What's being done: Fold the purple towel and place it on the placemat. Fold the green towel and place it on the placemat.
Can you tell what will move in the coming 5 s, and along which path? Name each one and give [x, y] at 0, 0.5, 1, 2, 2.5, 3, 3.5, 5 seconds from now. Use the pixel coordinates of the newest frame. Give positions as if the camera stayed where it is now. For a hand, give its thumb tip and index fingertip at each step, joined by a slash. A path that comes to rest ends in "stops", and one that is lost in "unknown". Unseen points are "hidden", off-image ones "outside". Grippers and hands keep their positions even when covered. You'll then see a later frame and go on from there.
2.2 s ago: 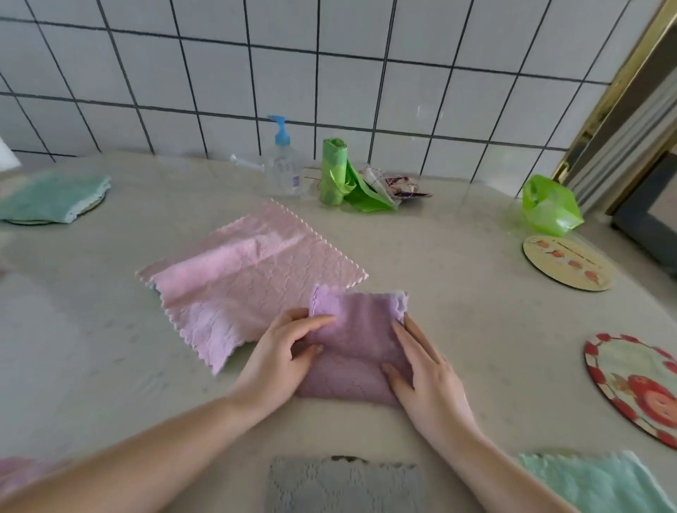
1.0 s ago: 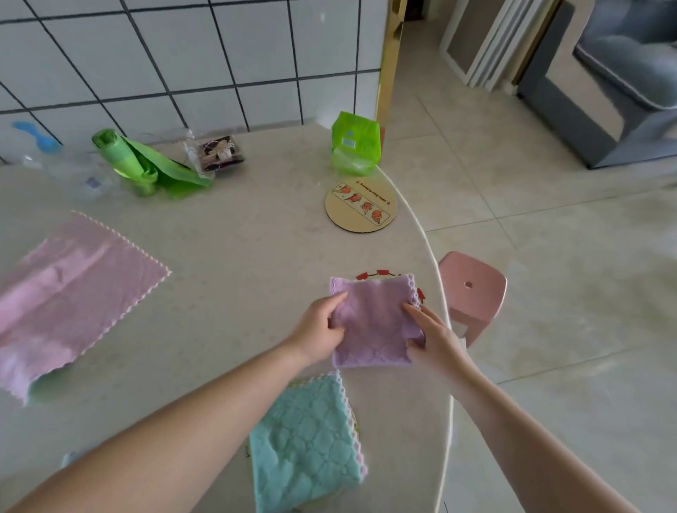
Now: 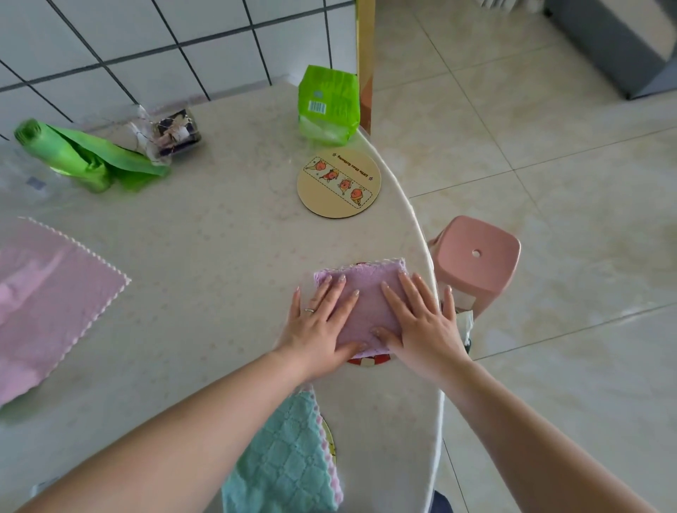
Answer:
green and pink two-sided towel: [42, 301] [42, 301] [42, 301] [42, 316] [47, 329] outside [113, 359] [155, 365]
left hand: [364, 343]/[351, 288] [287, 308]/[294, 299] [34, 418]/[46, 409] outside outside outside outside outside
right hand: [375, 328]/[385, 283] [362, 301]/[358, 296] [127, 387]/[128, 373] [56, 360]/[60, 335] [15, 302]/outside outside [137, 392]/[125, 390] [155, 325]/[169, 308]

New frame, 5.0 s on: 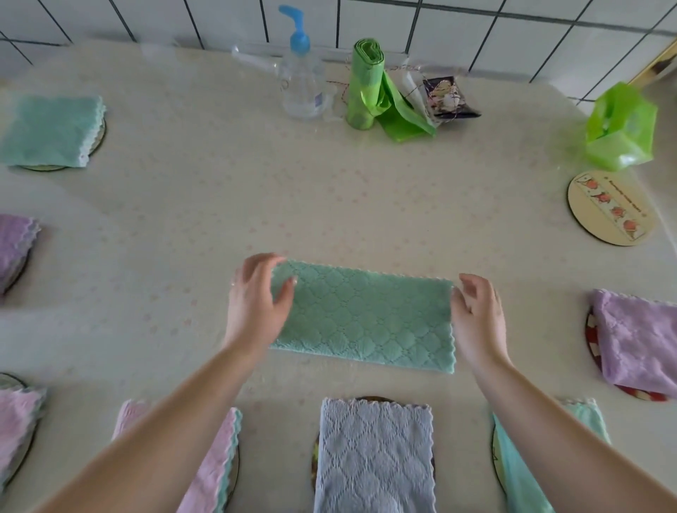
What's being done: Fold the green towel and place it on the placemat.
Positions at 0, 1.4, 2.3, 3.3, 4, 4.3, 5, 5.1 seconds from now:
green and pink two-sided towel: [364, 316] [355, 314] [324, 306] stops
left hand: [291, 278]/[282, 257] [315, 349]/[326, 349] [276, 336]/[293, 315] [298, 315]/[283, 273] [302, 320]/[288, 280] [310, 315]/[309, 281] [290, 314]/[274, 275] [294, 315]/[278, 283]
right hand: [455, 288]/[460, 275] [388, 297]/[358, 278] [373, 338]/[356, 328] [369, 300]/[366, 316] [357, 307]/[360, 268] [356, 298]/[357, 261] [380, 301]/[387, 274] [366, 306]/[376, 283]

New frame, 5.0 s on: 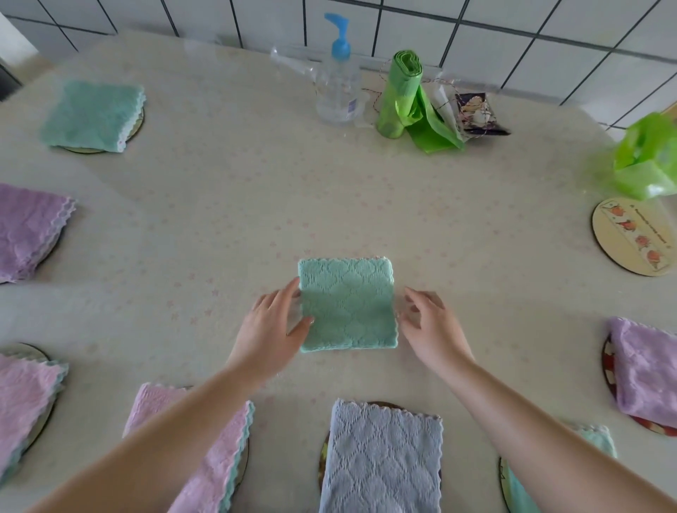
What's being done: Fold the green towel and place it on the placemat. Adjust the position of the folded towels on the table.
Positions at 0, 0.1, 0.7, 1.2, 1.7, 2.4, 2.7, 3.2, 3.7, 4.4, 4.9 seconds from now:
green and pink two-sided towel: [347, 304] [347, 304] [403, 413] outside outside outside outside [634, 235] [644, 233] stops
left hand: [309, 313]/[297, 274] [313, 314]/[299, 282] [373, 407]/[377, 390] outside outside outside [666, 273]/[635, 230] [597, 245]/[592, 222] [610, 240]/[603, 216] [610, 318]/[601, 312] [618, 360]/[602, 364]
right hand: [399, 309]/[406, 282] [385, 312]/[395, 290] [443, 415]/[430, 400] outside outside outside outside [673, 249]/[664, 221] [676, 247]/outside outside [676, 346]/[664, 332]

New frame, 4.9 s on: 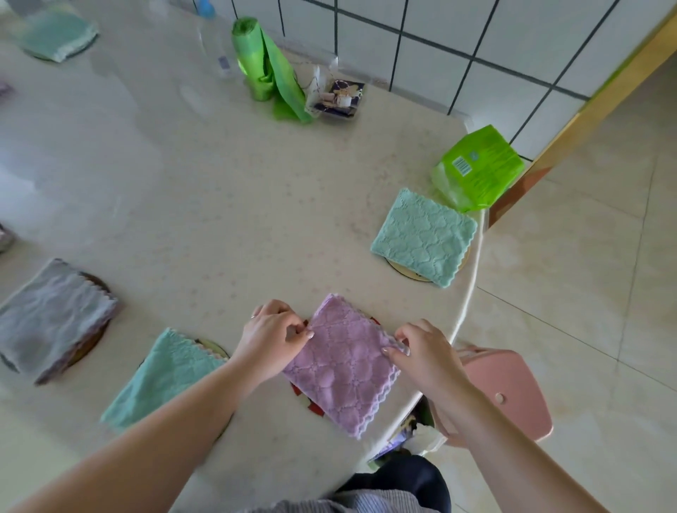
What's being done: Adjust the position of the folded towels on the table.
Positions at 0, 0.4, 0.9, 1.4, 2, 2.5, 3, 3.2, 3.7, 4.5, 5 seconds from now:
mint green towel: [167, 383] [167, 383] [167, 383] [167, 383] [182, 397] [192, 395] [199, 393] [210, 397] stops
gray towel: [53, 319] [53, 319] [53, 319] [53, 319] [53, 319] [53, 319] [53, 319] [53, 319] [70, 321] [77, 325] [95, 328]
left hand: [311, 328]/[303, 330] [305, 327]/[298, 330] [288, 362]/[277, 362] [229, 345]/[229, 333] [142, 375]/[135, 383] [135, 379]/[128, 379] [136, 419]/[164, 370] [112, 405]/[145, 368] [0, 312]/outside [5, 319]/outside outside
right hand: [385, 343]/[393, 334] [387, 341]/[396, 327] [368, 408]/[374, 426] [366, 394]/[365, 411] [212, 420]/[215, 421] [213, 424]/[216, 431] [177, 443]/[210, 395] [165, 441]/[198, 405] [78, 353]/[96, 346] [70, 351]/[57, 370] [27, 299]/[22, 298]

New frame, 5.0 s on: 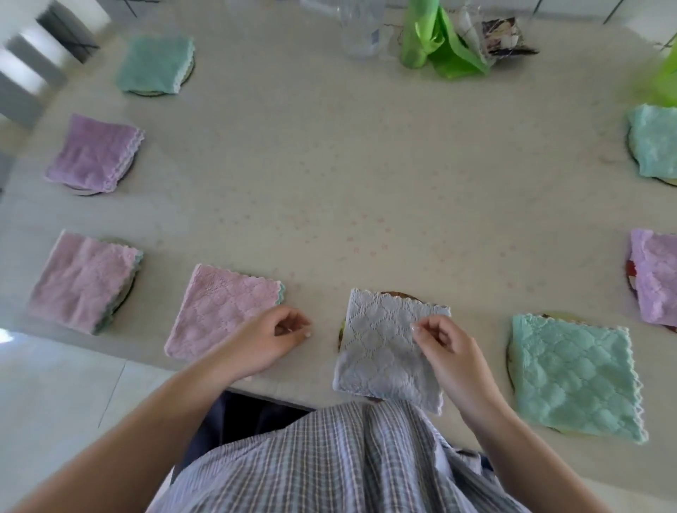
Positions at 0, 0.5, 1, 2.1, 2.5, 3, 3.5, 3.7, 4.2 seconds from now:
pink towel: [222, 313] [237, 321] [239, 320] [239, 322] [247, 324] stops
left hand: [312, 330]/[311, 325] [177, 324]/[177, 318] [186, 318]/[157, 329] [202, 352]/[221, 309] [73, 276]/[81, 260] [58, 266]/[47, 276] [64, 259]/[46, 265] [62, 262]/[44, 266] [54, 299]/[75, 253]
right hand: [413, 327]/[408, 328] [290, 332]/[282, 331] [261, 334]/[267, 335] [235, 350]/[251, 297] [168, 317]/[198, 279] [109, 289]/[132, 274] [116, 283]/[135, 269] [116, 278]/[131, 263] [72, 293]/[89, 252]

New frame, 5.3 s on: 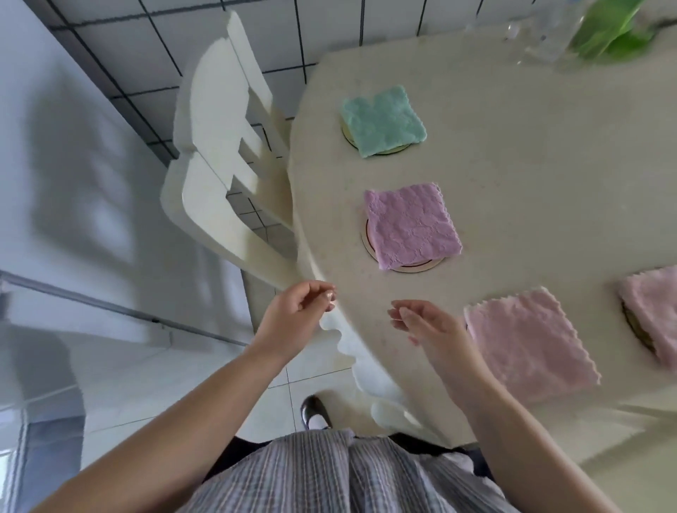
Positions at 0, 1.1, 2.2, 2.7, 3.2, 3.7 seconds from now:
purple towel: [411, 225] [408, 225] [400, 234] [408, 239] stops
left hand: [327, 293]/[337, 290] [384, 260]/[378, 262] [381, 232]/[383, 206] [369, 147]/[364, 154] [361, 148]/[354, 151] [380, 131]/[369, 124]
right hand: [401, 312]/[391, 307] [449, 250]/[450, 250] [413, 225]/[409, 216] [417, 137]/[423, 130] [417, 138]/[420, 138] [382, 136]/[390, 114]

